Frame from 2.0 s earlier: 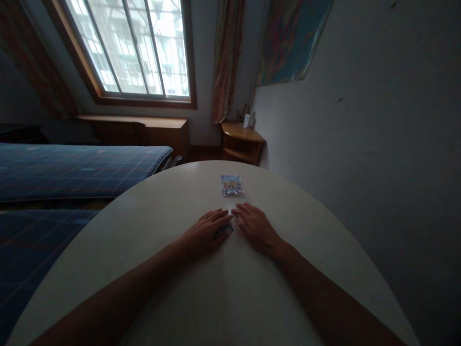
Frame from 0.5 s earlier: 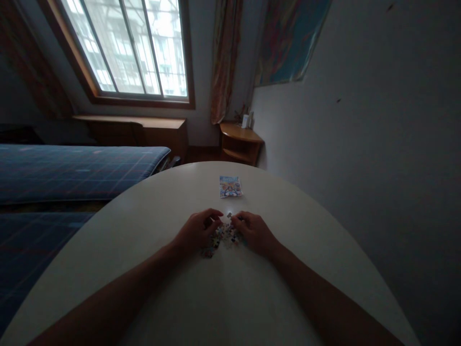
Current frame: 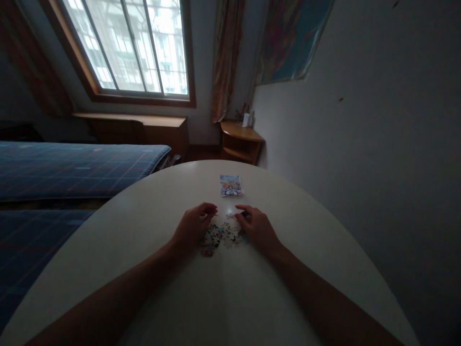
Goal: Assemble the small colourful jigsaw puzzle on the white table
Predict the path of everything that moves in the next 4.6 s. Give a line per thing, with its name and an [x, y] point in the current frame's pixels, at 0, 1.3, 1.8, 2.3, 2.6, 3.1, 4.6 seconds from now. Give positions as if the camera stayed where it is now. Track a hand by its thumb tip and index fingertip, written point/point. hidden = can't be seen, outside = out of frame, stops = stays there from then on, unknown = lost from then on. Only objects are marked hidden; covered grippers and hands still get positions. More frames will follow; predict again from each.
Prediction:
left hand: [214, 213]/[217, 210] [208, 233]/[209, 231] [209, 216]/[214, 215] [204, 221]/[208, 223] [207, 227]/[216, 219] [221, 225]/[221, 225] [205, 211]/[206, 211]
right hand: [237, 214]/[234, 208] [228, 230]/[226, 228] [235, 218]/[234, 213] [235, 218]/[235, 218] [226, 229]/[225, 216] [230, 219]/[229, 221] [225, 225]/[223, 226]

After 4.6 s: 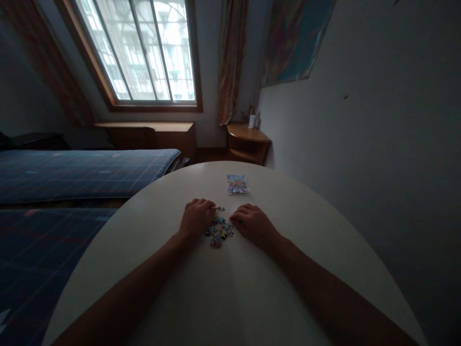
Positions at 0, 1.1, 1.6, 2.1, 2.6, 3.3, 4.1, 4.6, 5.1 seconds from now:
left hand: [213, 208]/[214, 208] [214, 216]/[215, 215] [212, 213]/[214, 214] [215, 215]/[217, 216] [215, 213]/[216, 215] [218, 216]/[217, 217] stops
right hand: [232, 220]/[231, 222] [235, 213]/[230, 213] [239, 213]/[238, 214] [246, 236]/[239, 234] [249, 233]/[243, 231] [250, 221]/[245, 220] [249, 216]/[245, 213] [249, 215]/[245, 213] [252, 209]/[250, 208]

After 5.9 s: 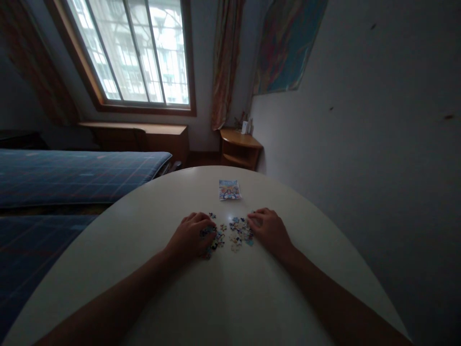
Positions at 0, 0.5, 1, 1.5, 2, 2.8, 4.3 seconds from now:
left hand: [213, 233]/[216, 227] [211, 231]/[212, 229] [217, 235]/[218, 234] [222, 243]/[224, 243] [225, 248]/[227, 249] [226, 256]/[228, 253] [228, 244]/[231, 246]
right hand: [250, 219]/[248, 217] [257, 224]/[255, 224] [256, 237]/[252, 231] [256, 225]/[254, 227] [259, 218]/[257, 219] [256, 234]/[256, 235] [244, 239]/[244, 232]

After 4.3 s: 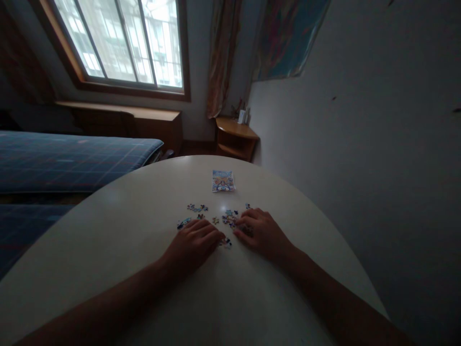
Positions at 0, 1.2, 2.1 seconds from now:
left hand: [219, 239]/[222, 240] [219, 237]/[221, 239] [213, 225]/[215, 225]
right hand: [236, 233]/[236, 225] [248, 231]/[242, 227] [242, 248]/[242, 246]

